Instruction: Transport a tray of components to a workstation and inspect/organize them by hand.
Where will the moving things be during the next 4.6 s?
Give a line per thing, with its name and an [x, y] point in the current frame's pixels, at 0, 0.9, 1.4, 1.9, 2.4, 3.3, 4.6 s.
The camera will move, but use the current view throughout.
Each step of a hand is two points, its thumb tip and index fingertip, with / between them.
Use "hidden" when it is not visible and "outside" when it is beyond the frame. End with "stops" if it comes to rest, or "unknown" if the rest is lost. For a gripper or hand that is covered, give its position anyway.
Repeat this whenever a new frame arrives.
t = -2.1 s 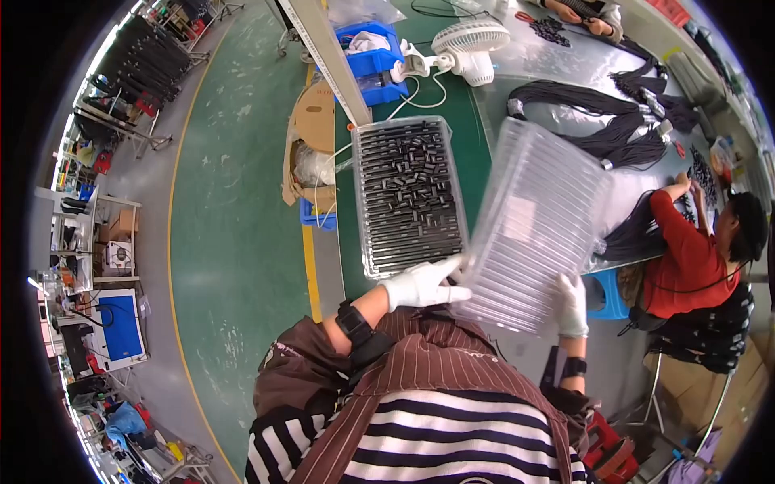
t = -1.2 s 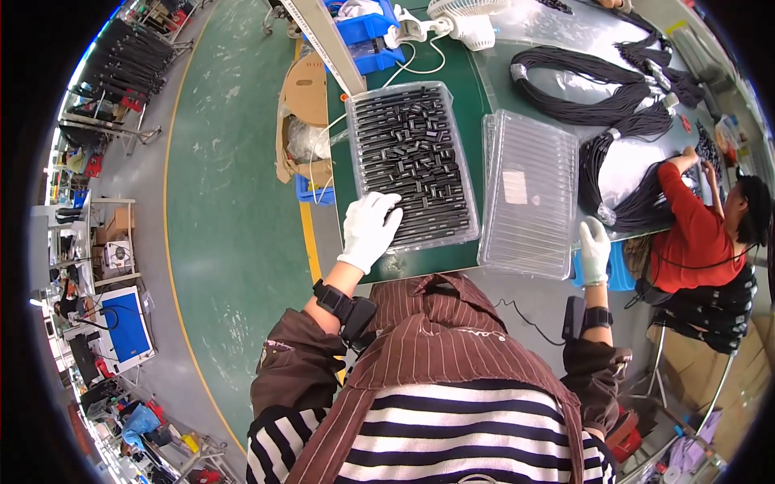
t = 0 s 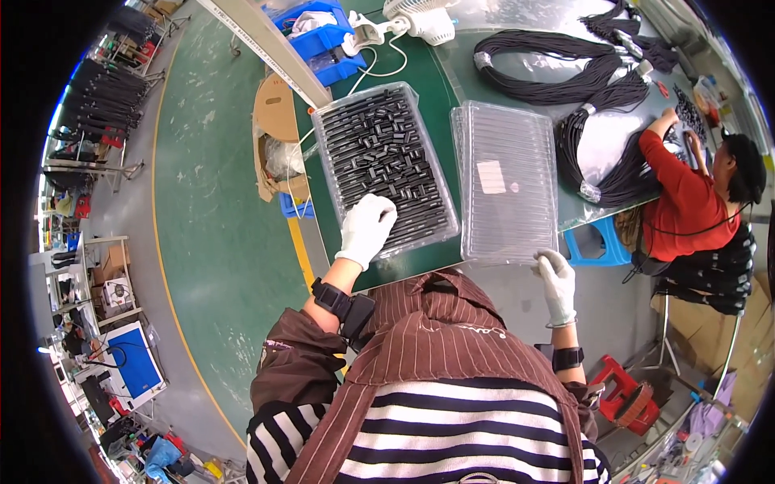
small black component: hidden hidden hidden [498, 460] outside hidden hidden
left hand: [394, 213]/[388, 207] [372, 146]/[368, 138] [482, 285]/[483, 279] [498, 458]/[501, 463] [584, 444]/[589, 445] [611, 467]/[617, 465] unknown
right hand: [544, 258]/[541, 252] [504, 263]/[504, 259] [503, 332]/[500, 322] [498, 465]/[494, 456] outside outside outside

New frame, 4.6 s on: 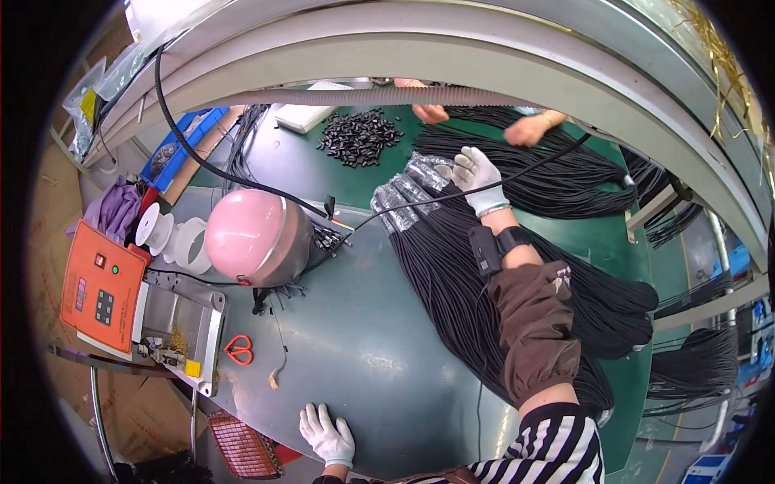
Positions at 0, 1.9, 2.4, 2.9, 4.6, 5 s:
right hand: [473, 150]/[463, 153] [449, 261]/[450, 259] stops

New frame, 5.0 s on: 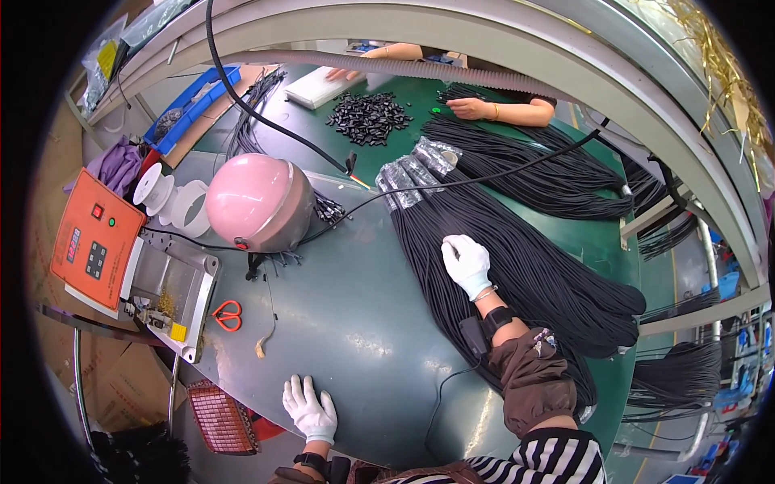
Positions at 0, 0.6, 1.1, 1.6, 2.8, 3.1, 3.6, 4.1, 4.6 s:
right hand: [447, 243]/[447, 241] [447, 242]/[447, 240] [447, 240]/[448, 238] [452, 277]/[455, 263] outside outside unknown

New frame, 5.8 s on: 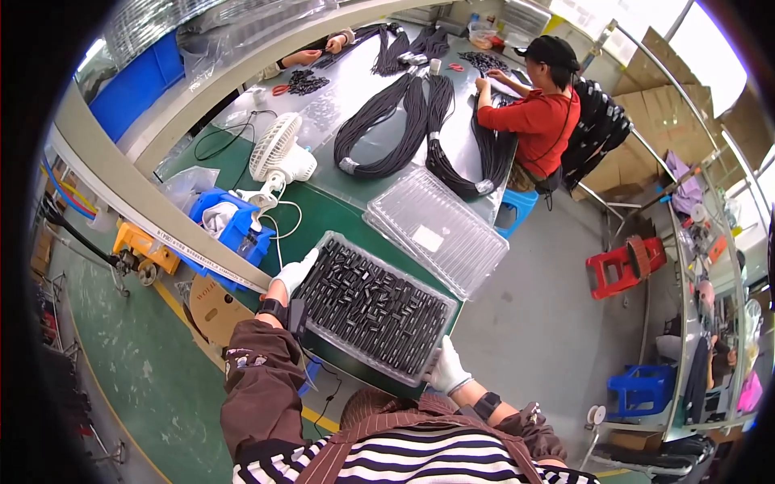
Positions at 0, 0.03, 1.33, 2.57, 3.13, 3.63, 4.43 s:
clear tray of black components: [372, 307] [371, 309] [436, 337] [637, 352] [673, 347] [676, 332] [674, 332]
left hand: [313, 252]/[303, 272] [313, 252]/[303, 272] [367, 300]/[353, 304] [640, 316]/[632, 314] [676, 320]/[671, 318] [681, 310]/[676, 307] [680, 311]/[676, 306]
right hand: [444, 335]/[418, 343] [444, 334]/[418, 342] [505, 358]/[489, 353] [630, 395]/[627, 392] [669, 380]/[667, 378] [674, 360]/[670, 359] [669, 358]/[662, 364]

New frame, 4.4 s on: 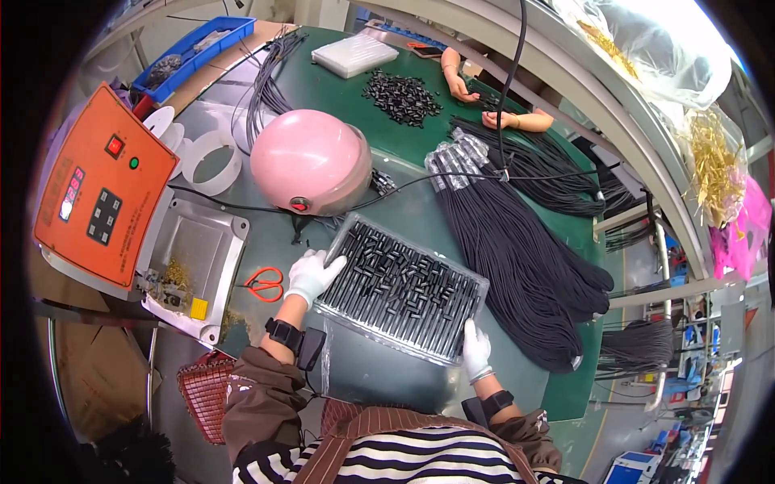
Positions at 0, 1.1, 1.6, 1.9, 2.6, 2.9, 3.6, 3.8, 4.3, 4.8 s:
left hand: [344, 263]/[324, 257] [319, 363]/[319, 358] [318, 363]/[318, 358] [317, 358]/[316, 355] [320, 263]/[301, 260] [328, 256]/[308, 266] [326, 256]/[310, 268] [324, 258]/[309, 269] [320, 255]/[305, 268] [333, 243]/[335, 252]
right hand: [467, 324]/[470, 330] [485, 353]/[465, 367] [483, 354]/[466, 368] [479, 351]/[463, 365] [478, 308]/[461, 318] [473, 302]/[459, 302] [474, 308]/[461, 309] [473, 309]/[460, 311] [467, 308]/[456, 308] [460, 300]/[446, 308]

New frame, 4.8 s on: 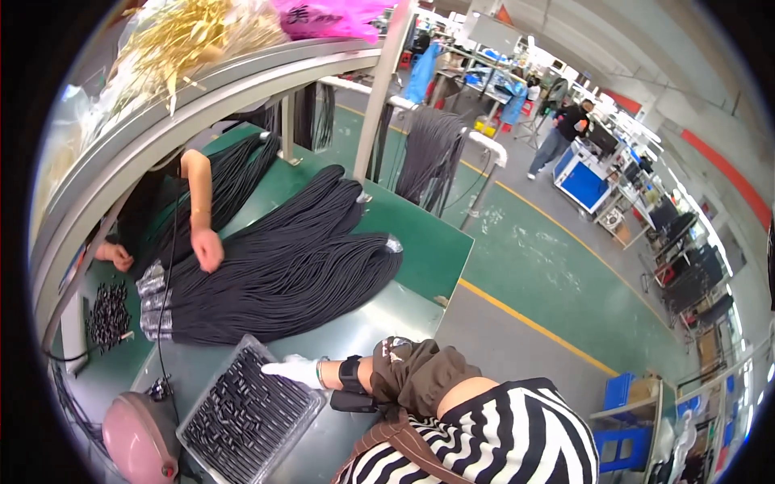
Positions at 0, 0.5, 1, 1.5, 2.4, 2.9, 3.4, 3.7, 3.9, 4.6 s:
left hand: [204, 450]/[217, 445] [212, 458]/[225, 464] [215, 461]/[227, 467] [216, 458]/[227, 466] [220, 459]/[229, 466] stops
right hand: [263, 366]/[277, 372] [278, 350]/[280, 357] [279, 350]/[280, 354] [282, 345]/[281, 352] [289, 342]/[286, 349] [288, 343]/[285, 349] [288, 343]/[285, 350] [287, 344]/[285, 350] [287, 347]/[287, 352] [286, 349]/[289, 355]

